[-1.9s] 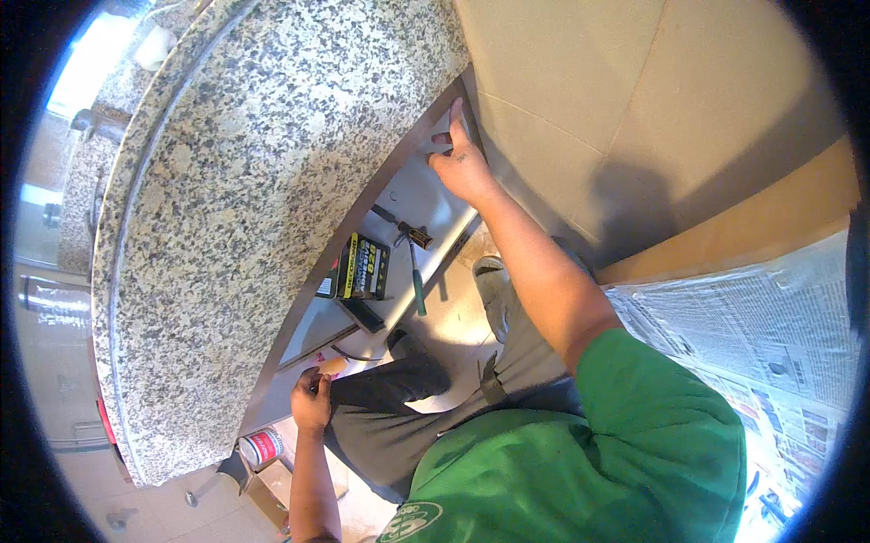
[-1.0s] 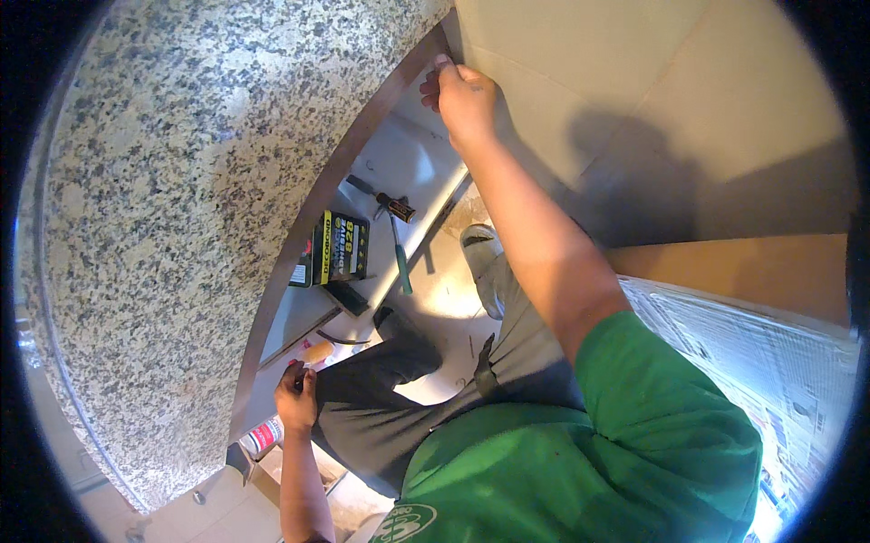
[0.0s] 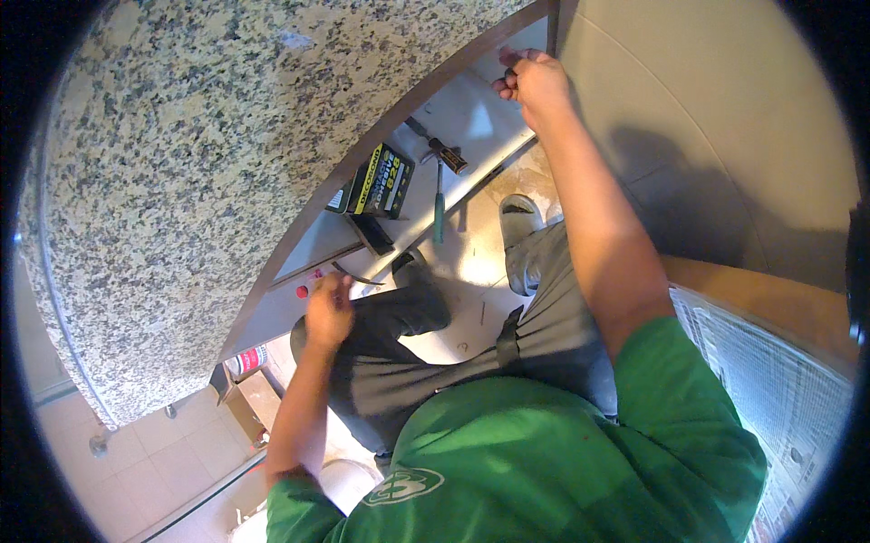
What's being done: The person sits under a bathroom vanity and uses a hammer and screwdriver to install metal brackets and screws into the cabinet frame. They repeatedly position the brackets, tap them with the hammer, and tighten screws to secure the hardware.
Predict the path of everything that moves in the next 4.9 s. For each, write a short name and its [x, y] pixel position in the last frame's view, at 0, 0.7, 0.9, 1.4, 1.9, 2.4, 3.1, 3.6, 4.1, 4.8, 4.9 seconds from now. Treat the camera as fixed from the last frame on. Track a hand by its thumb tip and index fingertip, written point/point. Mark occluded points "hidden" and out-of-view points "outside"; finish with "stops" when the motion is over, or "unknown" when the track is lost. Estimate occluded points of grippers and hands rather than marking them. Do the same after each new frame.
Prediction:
claw hammer with teal grip: [439, 195] [439, 195] [439, 195] [439, 195] [439, 195] [436, 193] [432, 193] [410, 242] [464, 225] [529, 159] [530, 159]
chisel with black and yellow handle: [435, 144] [445, 153] [438, 156] [469, 144] [468, 144] hidden hidden [467, 135] stops
left hand: [345, 281]/[343, 282] [458, 155]/[464, 169] [453, 160]/[457, 167] [482, 161]/[484, 167] [489, 165]/[483, 174] [439, 175]/[416, 179] [432, 197]/[424, 202] [418, 247]/[408, 247] [398, 291]/[397, 279] [328, 306]/[320, 299] [329, 305]/[321, 298]
right hand: [504, 59]/[502, 62] [481, 80]/[481, 80] [470, 86]/[470, 88] [471, 94]/[475, 94] [471, 96]/[469, 97] [439, 128]/[451, 123] [431, 146]/[455, 153] [440, 219]/[456, 211] [488, 178]/[486, 180] [534, 157]/[530, 158] [534, 158]/[530, 159]

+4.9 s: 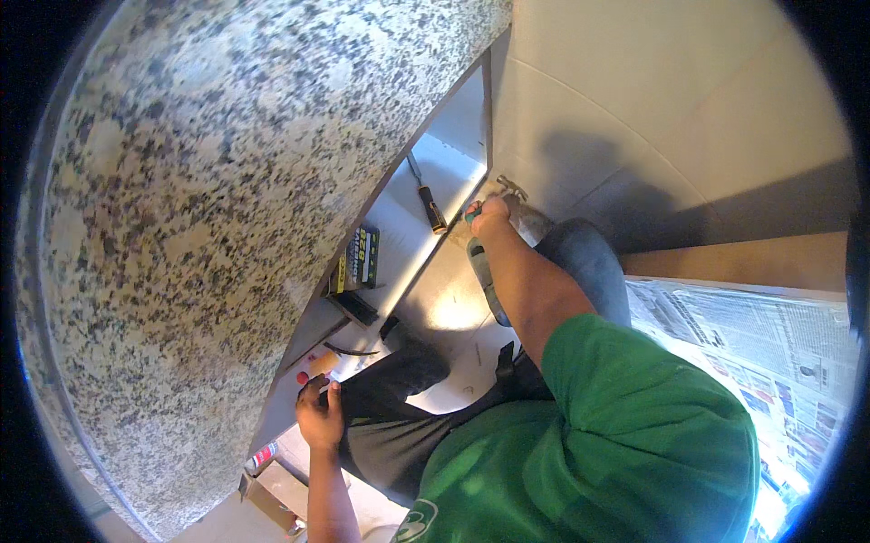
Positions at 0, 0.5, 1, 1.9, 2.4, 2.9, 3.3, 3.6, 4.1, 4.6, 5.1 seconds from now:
claw hammer with teal grip: [489, 202] [501, 191] [505, 200] [517, 239] [514, 266] [514, 263] [526, 287] [538, 272] [656, 402] [571, 177] [556, 180]
right hand: [489, 196]/[485, 198] [480, 192]/[477, 191] [478, 196]/[475, 194] [472, 189]/[470, 185] [469, 183]/[466, 178] [462, 176]/[458, 175] [465, 169]/[457, 174] [462, 159]/[453, 166] [489, 203]/[487, 214] [517, 144]/[505, 168] [489, 145]/[478, 172]

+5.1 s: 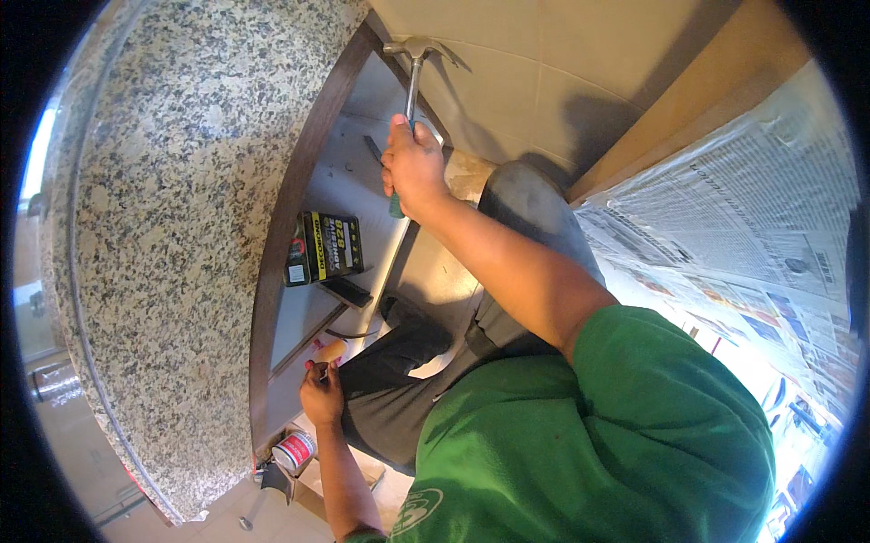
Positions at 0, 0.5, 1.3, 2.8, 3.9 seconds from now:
claw hammer with teal grip: [408, 125] [393, 121] [381, 110] [441, 211] [439, 218]
left hand: [332, 363]/[326, 367] [332, 363]/[326, 367] [333, 362]/[326, 365] [361, 206]/[359, 176] [376, 95]/[368, 66]
right hand: [395, 116]/[393, 143] [381, 111]/[379, 136] [370, 104]/[368, 128] [413, 192]/[419, 192] [401, 211]/[410, 208]

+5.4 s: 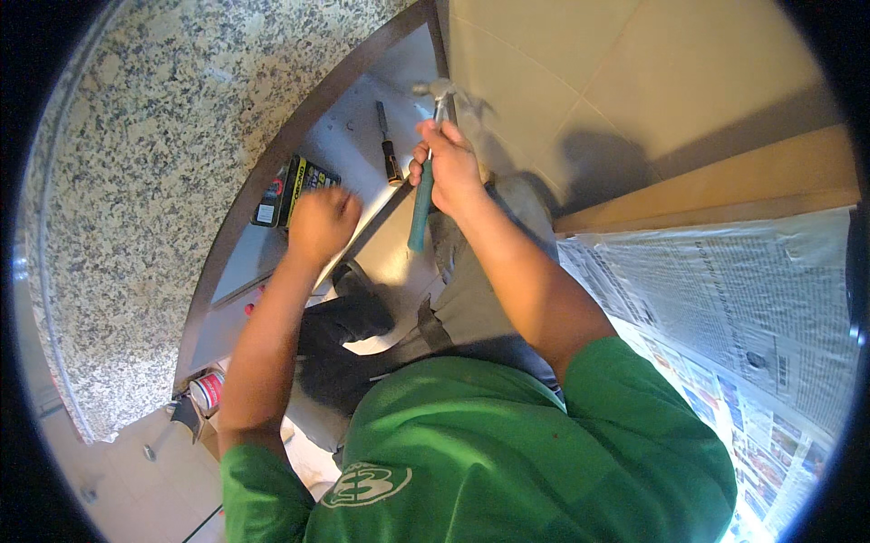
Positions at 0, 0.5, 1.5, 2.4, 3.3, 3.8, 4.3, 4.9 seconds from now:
claw hammer with teal grip: [430, 160] [439, 95] [427, 87] [433, 91] [435, 112] [407, 218] [389, 242] [382, 245]
left hand: [355, 199]/[340, 211] [253, 317]/[243, 307] [259, 312]/[246, 300] [259, 313]/[248, 302] [261, 312]/[250, 302] [282, 278]/[291, 288] [323, 208]/[331, 200] [308, 225]/[313, 211]
right hand: [426, 124]/[423, 137] [452, 63]/[435, 77] [442, 47]/[426, 63] [451, 54]/[434, 69] [442, 73]/[433, 94] [378, 200]/[388, 216] [363, 233]/[383, 243] [360, 244]/[382, 253]

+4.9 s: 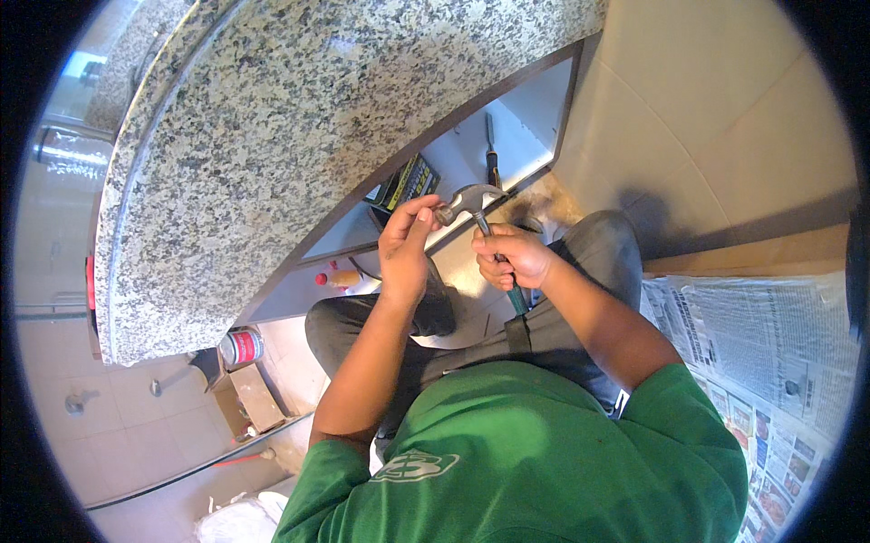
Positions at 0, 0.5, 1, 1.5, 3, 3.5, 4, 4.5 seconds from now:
left hand: [431, 212]/[436, 200] [451, 232]/[441, 206] [446, 228]/[439, 203] [443, 233]/[445, 211] [450, 230]/[453, 231] [459, 224]/[459, 225] [491, 232]/[464, 215] [481, 220]/[463, 216]
right hand: [475, 243]/[493, 256] [477, 243]/[494, 256] [475, 241]/[491, 255] [481, 238]/[497, 254] [487, 244]/[497, 253] [488, 242]/[496, 252] [489, 240]/[476, 242] [489, 244]/[489, 245]

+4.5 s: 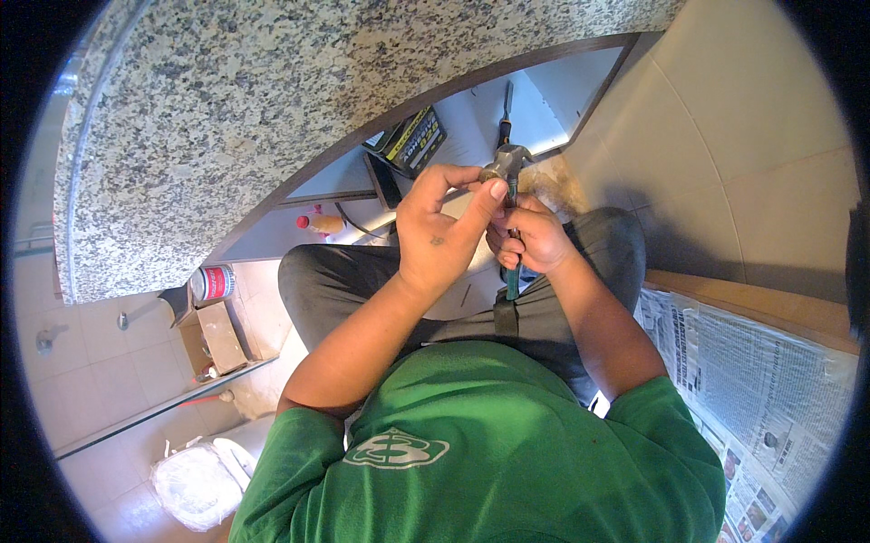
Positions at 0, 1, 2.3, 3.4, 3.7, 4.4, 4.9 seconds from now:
claw hammer with teal grip: [513, 221] [521, 192] [447, 158] [457, 149] stops
chisel with black and yellow handle: [506, 122] [506, 122] [506, 122] [515, 125] [514, 137] [425, 312] [416, 312]
left hand: [496, 190]/[477, 181] [502, 246]/[494, 253] [454, 199]/[443, 193] [504, 157]/[493, 168] [495, 208]/[492, 217] [459, 198]/[473, 187] [443, 202]/[449, 198]
right hand: [495, 216]/[494, 217] [515, 170]/[514, 172] [471, 212]/[475, 207] [478, 198]/[487, 187] [496, 179]/[510, 180] [494, 296]/[502, 299] [495, 308]/[506, 305]

